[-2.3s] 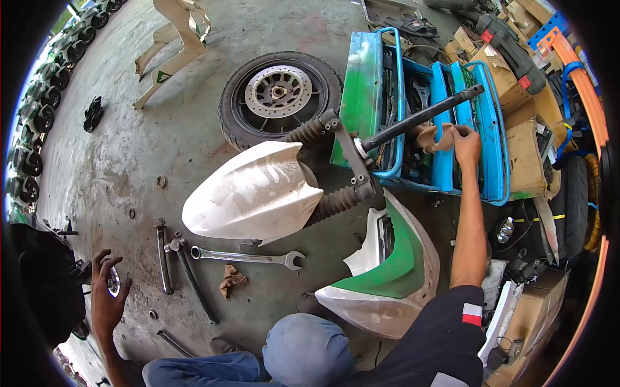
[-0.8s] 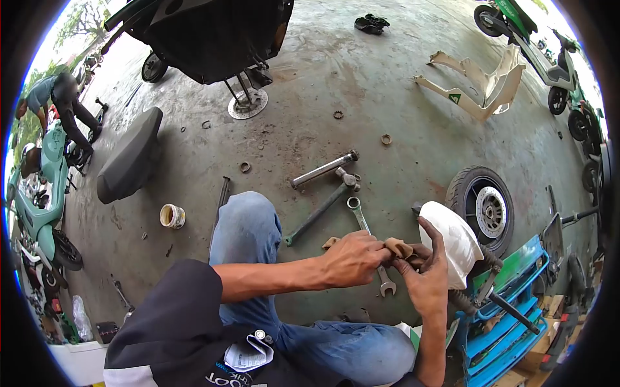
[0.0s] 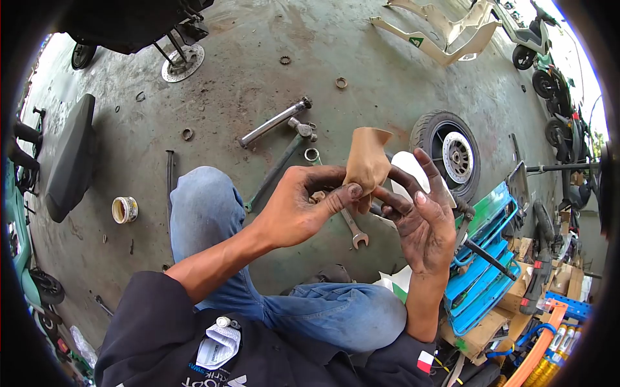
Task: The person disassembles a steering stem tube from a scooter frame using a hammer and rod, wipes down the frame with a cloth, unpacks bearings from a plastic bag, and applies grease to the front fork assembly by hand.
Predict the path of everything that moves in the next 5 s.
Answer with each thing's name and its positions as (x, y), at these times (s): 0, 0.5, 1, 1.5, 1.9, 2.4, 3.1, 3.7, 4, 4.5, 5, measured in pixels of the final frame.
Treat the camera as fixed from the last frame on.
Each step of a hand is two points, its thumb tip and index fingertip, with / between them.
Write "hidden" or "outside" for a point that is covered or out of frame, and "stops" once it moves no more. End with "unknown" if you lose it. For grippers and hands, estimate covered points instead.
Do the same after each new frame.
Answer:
tan cloth: (367, 164) (351, 179) (352, 184) (343, 185) (345, 189) (340, 175) (338, 185) (341, 193) (323, 187) (356, 175) (328, 170)
left hand: (358, 191)/(361, 184) (350, 190)/(349, 186) (347, 215)/(350, 203) (332, 219)/(338, 203) (338, 217)/(341, 205) (327, 194)/(338, 190) (313, 182)/(314, 175) (292, 152)/(297, 113) (302, 152)/(347, 168) (207, 103)/(257, 90) (263, 121)/(288, 106)
right hand: (422, 194)/(418, 151) (418, 201)/(405, 149) (414, 211)/(406, 153) (391, 222)/(411, 158) (403, 219)/(409, 158) (357, 220)/(386, 165) (348, 216)/(355, 212) (355, 189)/(349, 173) (308, 191)/(319, 180) (376, 189)/(367, 171) (336, 182)/(333, 174)

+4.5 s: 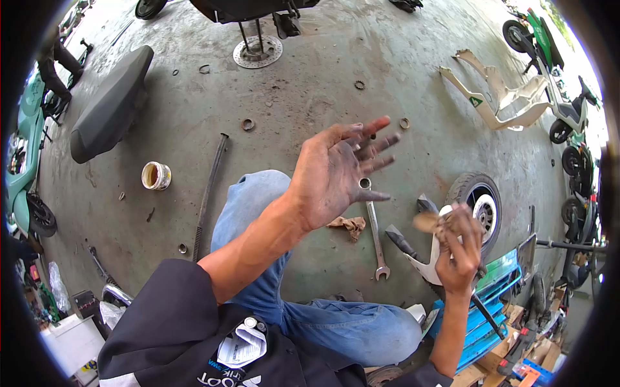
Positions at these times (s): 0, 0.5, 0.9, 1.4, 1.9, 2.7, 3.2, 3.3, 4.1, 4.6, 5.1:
tan cloth: (433, 223) (413, 213) (417, 207) (372, 153) (218, 69) (256, 124) (285, 122) (286, 119) (222, 33) outside outside
crumpled stained brown rag: (349, 226) (349, 226) (349, 226) (349, 226) (349, 226) (342, 225) (385, 233) stops
left hand: (355, 124)/(386, 127) (403, 165)/(406, 152) (397, 226)/(408, 202) (347, 158)/(361, 139) (215, 70)/(219, 66) (250, 114)/(260, 112) (278, 113)/(286, 103) (280, 111)/(291, 97) (190, 83)/(197, 71) (184, 92)/(188, 85) (200, 94)/(196, 92)
right hand: (445, 238)/(444, 223) (415, 224)/(416, 217) (413, 216)/(426, 184) (400, 217)/(415, 176) (225, 51)/(233, 61) (346, 224)/(352, 220) (379, 234)/(390, 229) (367, 208)/(373, 201) (223, 21)/(231, 25) outside outside

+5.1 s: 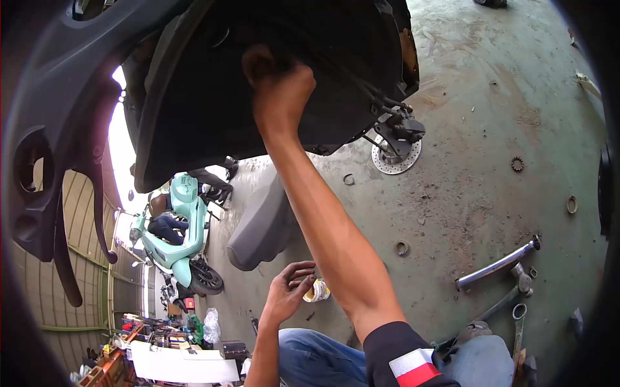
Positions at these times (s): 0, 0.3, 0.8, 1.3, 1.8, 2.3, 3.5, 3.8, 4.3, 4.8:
tan cloth: (259, 63) (250, 39) (231, 49) (253, 65) (275, 82) (271, 87) (236, 57) (233, 44) (236, 45) (282, 48)
left hand: (312, 279)/(312, 269) (308, 259)/(309, 251) (302, 262)/(305, 257) (310, 265)/(310, 260) (324, 259)/(323, 251) (294, 230)/(294, 220) (320, 258)/(328, 248) (314, 270)/(319, 262) (324, 283)/(329, 281) (363, 277)/(360, 271)
right hand: (265, 56)/(267, 62) (249, 38)/(256, 36) (226, 57)/(220, 48) (224, 41)/(209, 52) (285, 50)/(277, 51) (288, 68)/(279, 80) (238, 42)/(236, 43) (237, 32)/(236, 31) (225, 54)/(216, 51) (269, 47)/(265, 54)

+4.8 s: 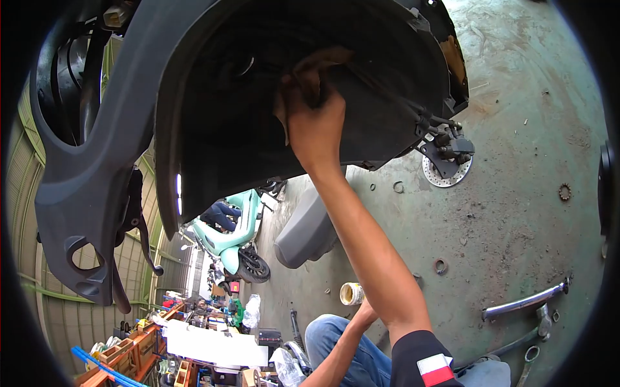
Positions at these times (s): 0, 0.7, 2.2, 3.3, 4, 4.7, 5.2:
tan cloth: (310, 75) (257, 87) (307, 140) (295, 67) (247, 81) (263, 81) hidden
left hand: (395, 294)/(394, 287) (397, 298)/(397, 291) (408, 314)/(408, 308) (414, 308)/(415, 301) unknown
right hand: (295, 77)/(293, 83) (251, 100)/(245, 95) (311, 142)/(317, 144) (301, 62)/(296, 55) (250, 94)/(249, 80) (253, 98)/(249, 89) (254, 98)/(251, 93)

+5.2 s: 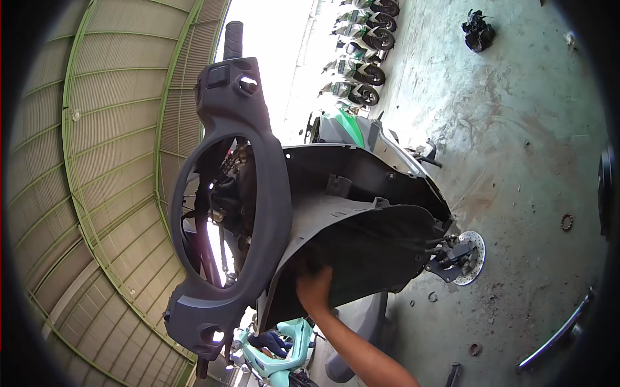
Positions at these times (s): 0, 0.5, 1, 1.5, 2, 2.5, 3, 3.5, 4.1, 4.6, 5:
tan cloth: hidden hidden hidden hidden hidden (303, 251) (303, 263) (484, 271) (538, 326) (527, 352) hidden
right hand: (300, 262)/(298, 259) (303, 250)/(295, 249) (306, 254)/(298, 246) (297, 263)/(294, 249) (302, 252)/(301, 237) (302, 244)/(301, 238) (294, 270)/(297, 263) (488, 317)/(487, 304) unknown

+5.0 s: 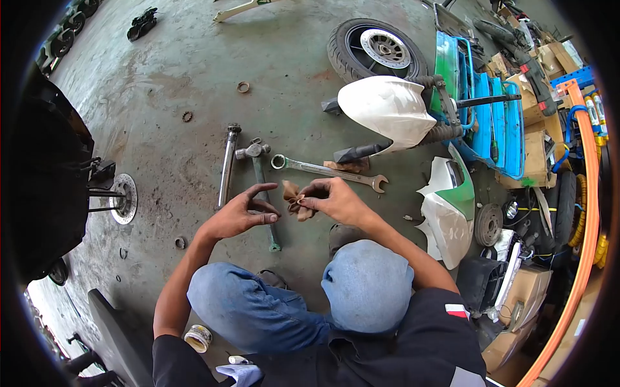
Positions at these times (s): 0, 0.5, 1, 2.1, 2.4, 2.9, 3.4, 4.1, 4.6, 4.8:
tan cloth: (297, 200) (381, 189) (385, 196) (385, 196) (385, 196) (385, 196) (385, 196) hidden hidden hidden
shiny steel bearing race ring: hidden hidden hidden (268, 351) (268, 351) (267, 350) (263, 354) (251, 341) (259, 338) (257, 340)
chrome tube with flared ends: (228, 166) (228, 166) (228, 166) (228, 166) (228, 166) (228, 166) (228, 166) (226, 171) (229, 184) (254, 210)
left hand: (277, 219)/(279, 196) (232, 220)/(228, 191) (203, 228)/(181, 207) (222, 321)/(224, 317) (267, 364)/(260, 362) (270, 352)/(256, 354) (261, 350)/(254, 351) (239, 354)/(241, 339) (249, 346)/(243, 337) (249, 346)/(243, 337)
right hand: (302, 204)/(301, 200) (405, 195)/(405, 186) (446, 118)/(443, 121) (289, 180)/(274, 170) (209, 258)/(195, 256) (260, 259)/(254, 256) (314, 180)/(313, 168) (217, 188)/(232, 188) (220, 200)/(226, 191) (244, 227)/(252, 218)

